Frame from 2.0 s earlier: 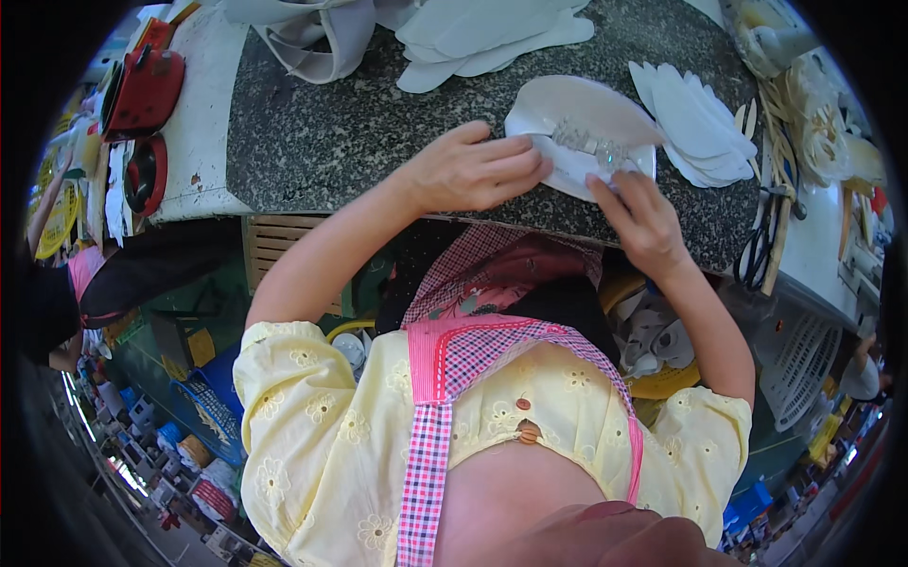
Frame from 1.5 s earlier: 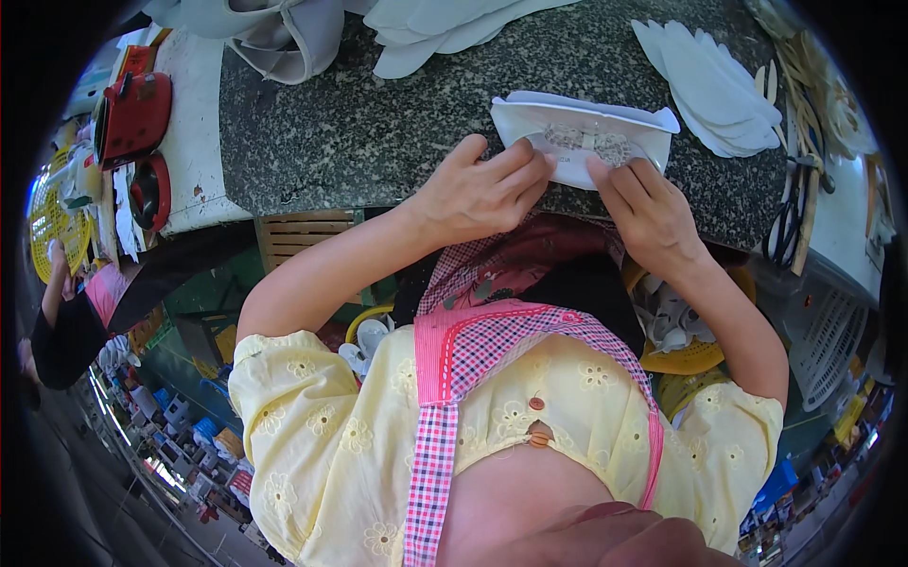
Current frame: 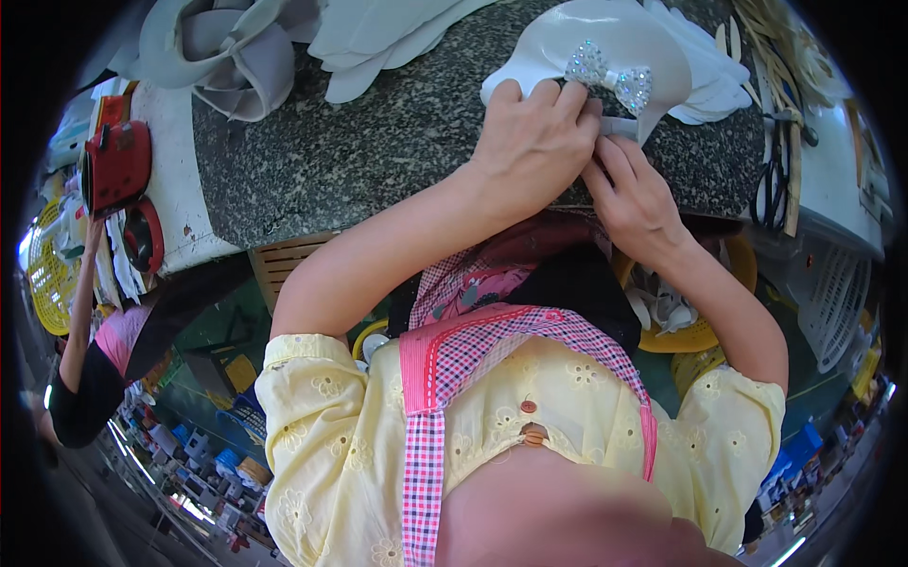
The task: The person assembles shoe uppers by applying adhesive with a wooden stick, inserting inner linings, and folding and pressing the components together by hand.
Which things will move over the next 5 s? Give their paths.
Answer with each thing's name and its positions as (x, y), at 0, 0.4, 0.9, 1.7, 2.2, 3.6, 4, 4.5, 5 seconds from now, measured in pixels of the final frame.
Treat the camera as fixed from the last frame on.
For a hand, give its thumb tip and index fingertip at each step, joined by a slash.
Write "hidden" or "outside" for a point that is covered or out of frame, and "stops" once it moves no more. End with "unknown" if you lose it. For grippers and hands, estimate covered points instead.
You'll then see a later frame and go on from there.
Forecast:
white shoe upper with rhinestone bow: (596, 64) (611, 69) (559, 117) (560, 58) (552, 96) (582, 59) (566, 44) (569, 34) (560, 43)
left hand: (569, 138)/(586, 109) (571, 134)/(580, 124) (494, 178)/(534, 143) (513, 148)/(520, 126) (551, 163)/(539, 139) (551, 141)/(550, 120) (533, 112)/(540, 87) (543, 84)/(543, 76) (548, 95)/(546, 77)
right hand: (600, 187)/(584, 145) (592, 191)/(581, 155) (585, 189)/(572, 146) (597, 142)/(567, 98) (670, 111)/(620, 66) (604, 128)/(597, 113) (588, 118)/(586, 105) (573, 147)/(576, 107) (572, 142)/(580, 101)

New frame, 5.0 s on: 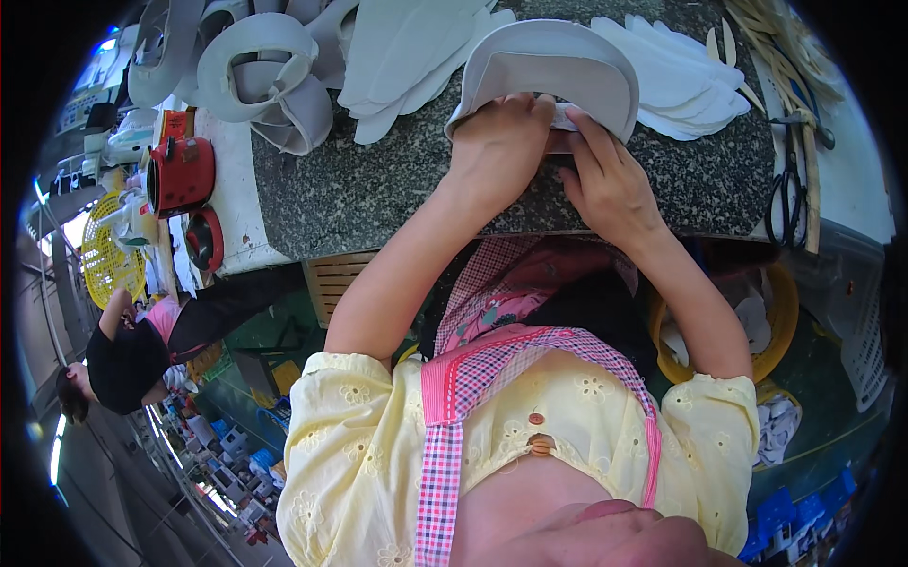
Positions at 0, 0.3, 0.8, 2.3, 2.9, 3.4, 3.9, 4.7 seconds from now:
white shoe upper with rhinestone bow: (546, 78) (536, 61) (528, 62) (536, 54) (572, 88) (581, 109) (562, 124) (531, 103)
left hand: (541, 130)/(538, 113) (535, 122)/(530, 115) (530, 99)/(525, 87) (544, 117)/(544, 110) (559, 161)/(561, 127) (566, 168)/(564, 136) (550, 189)/(553, 146) (527, 166)/(533, 132)
right hand: (570, 171)/(570, 132) (573, 172)/(572, 131) (560, 148)/(550, 105) (564, 144)/(566, 126) (599, 165)/(589, 140) (599, 170)/(576, 124) (594, 176)/(581, 136) (564, 168)/(554, 150)

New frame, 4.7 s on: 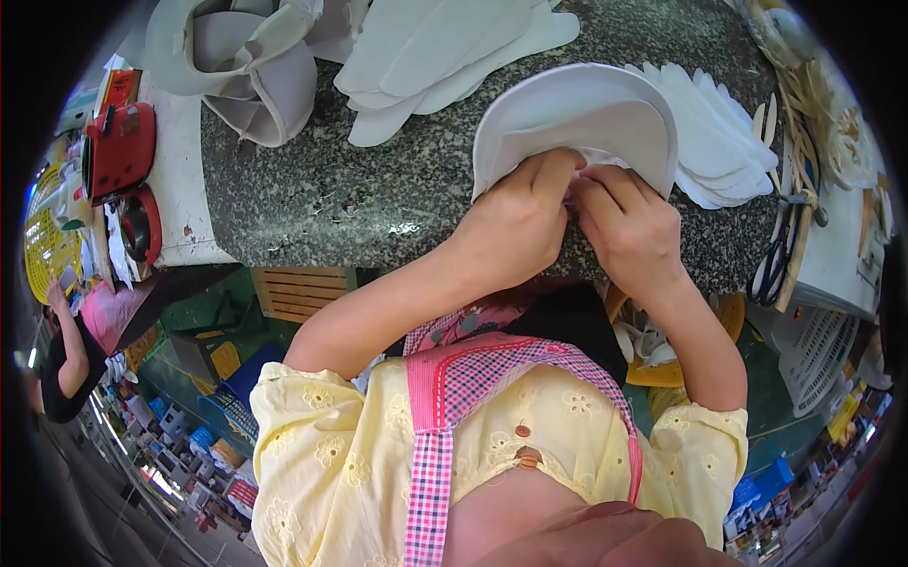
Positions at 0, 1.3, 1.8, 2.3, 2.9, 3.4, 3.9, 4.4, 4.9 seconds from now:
white shoe upper with rhinestone bow: (575, 128) (629, 146) (652, 150) (681, 142) (688, 174) (614, 108) (559, 107) (562, 116) (548, 115)
left hand: (554, 199)/(572, 165) (567, 198)/(598, 162) (570, 217)/(597, 186) (581, 215)/(589, 193) (602, 196)/(599, 184) (526, 135)/(551, 114) (529, 176)/(549, 147) (534, 115)/(523, 106) (510, 144)/(515, 130)
right hand: (589, 206)/(586, 187) (607, 222)/(626, 168) (614, 221)/(621, 170) (650, 221)/(654, 179) (651, 226)/(651, 184) (639, 193)/(634, 163) (607, 174)/(588, 139) (572, 221)/(569, 174) (568, 222)/(556, 170)

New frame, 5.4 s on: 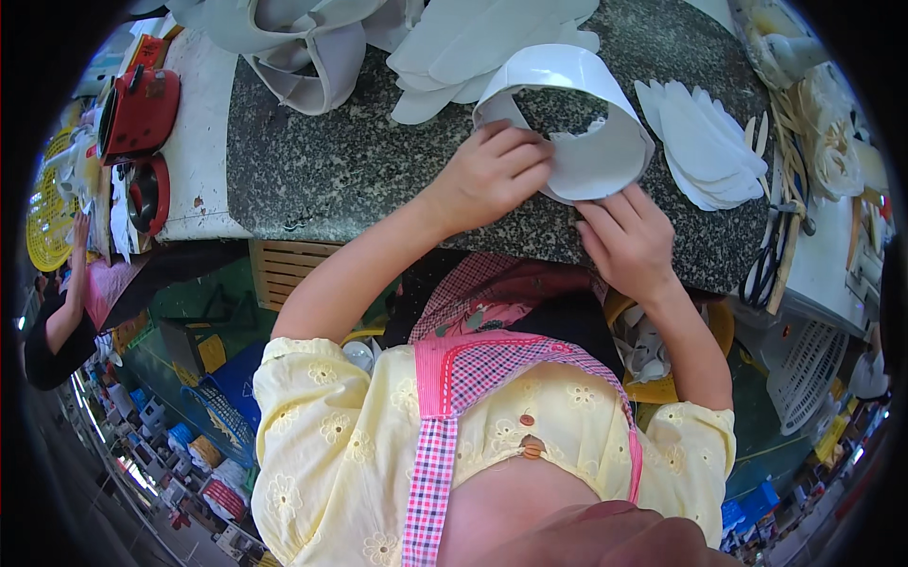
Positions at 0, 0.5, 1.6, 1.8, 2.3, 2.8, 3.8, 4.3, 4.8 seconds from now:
white shoe upper with rhinestone bow: (567, 125) (569, 125) (596, 121) (607, 127) (622, 118) (598, 115) (606, 94) (604, 150) (593, 136)
left hand: (527, 179)/(546, 163) (524, 201)/(550, 167) (589, 205)/(588, 170) (595, 206)/(616, 163) (614, 235)/(636, 155) (567, 243)/(606, 203) (554, 169)/(596, 147) (548, 194)/(565, 176) (568, 162)/(571, 150)
right hand: (596, 232)/(584, 202) (606, 210)/(587, 166) (629, 165)/(610, 141) (678, 172)/(645, 137) (681, 175)/(655, 155) (659, 136)/(647, 127) (623, 198)/(631, 176) (608, 226)/(590, 198) (600, 226)/(584, 189)

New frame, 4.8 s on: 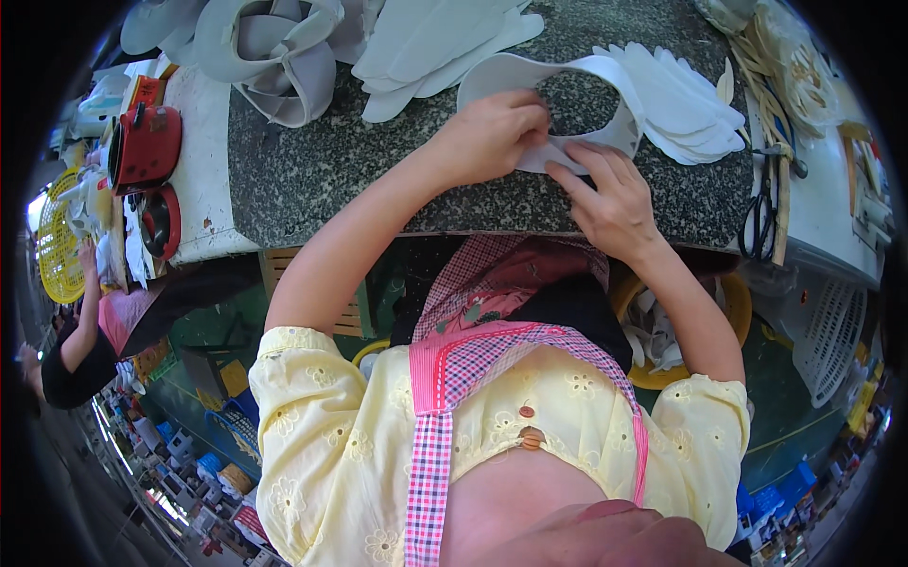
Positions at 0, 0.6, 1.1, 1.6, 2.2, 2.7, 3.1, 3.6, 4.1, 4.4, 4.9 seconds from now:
white shoe upper with rhinestone bow: (556, 111) (555, 113) (554, 129) (561, 143) (586, 192) (553, 247) (547, 240) (560, 247) (545, 307) (543, 305) (548, 195)
left hand: (537, 139)/(538, 127) (538, 135)/(538, 127) (533, 194)/(546, 173) (471, 225)/(500, 200) (543, 199)/(539, 186) (573, 183)/(539, 192) (550, 175)/(535, 186) (553, 153)/(540, 160) (556, 317)/(573, 285) (560, 257)/(575, 261) (532, 116)/(530, 111)
right hand: (582, 197)/(556, 162) (579, 194)/(563, 159) (578, 199)/(569, 166) (591, 196)/(578, 168) (610, 209)/(625, 192) (623, 225)/(604, 225) (592, 230)/(572, 218) (601, 285)/(596, 280) (636, 267)/(627, 279) (618, 242)/(587, 250) (653, 285)/(614, 275)

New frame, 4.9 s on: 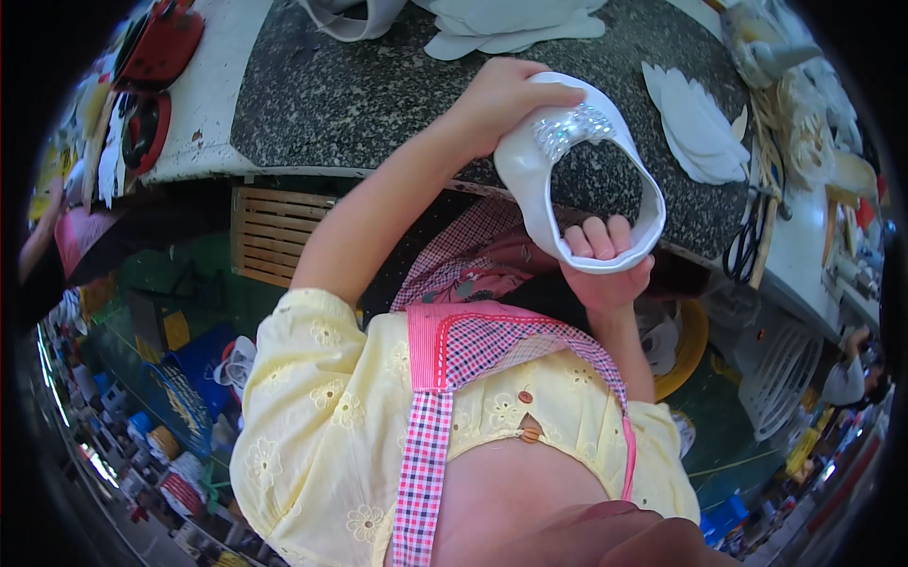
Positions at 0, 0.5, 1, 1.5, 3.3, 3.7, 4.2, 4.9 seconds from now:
white shoe upper with rhinestone bow: (579, 170) (632, 189) (716, 326) (699, 298) (668, 320) (658, 303) (607, 183) (585, 108)
left hand: (579, 99)/(572, 97) (651, 120)/(633, 117) (682, 287)/(702, 266) (676, 318)/(685, 293) (640, 251)/(641, 251) (624, 216)/(616, 211) (569, 167)/(544, 159) (544, 191)/(545, 167)
right hand: (665, 266)/(626, 254) (684, 278)/(674, 217) (713, 344)/(729, 326) (689, 320)/(693, 288) (646, 279)/(652, 267) (640, 267)/(642, 247) (582, 207)/(577, 184) (576, 184)/(579, 175)

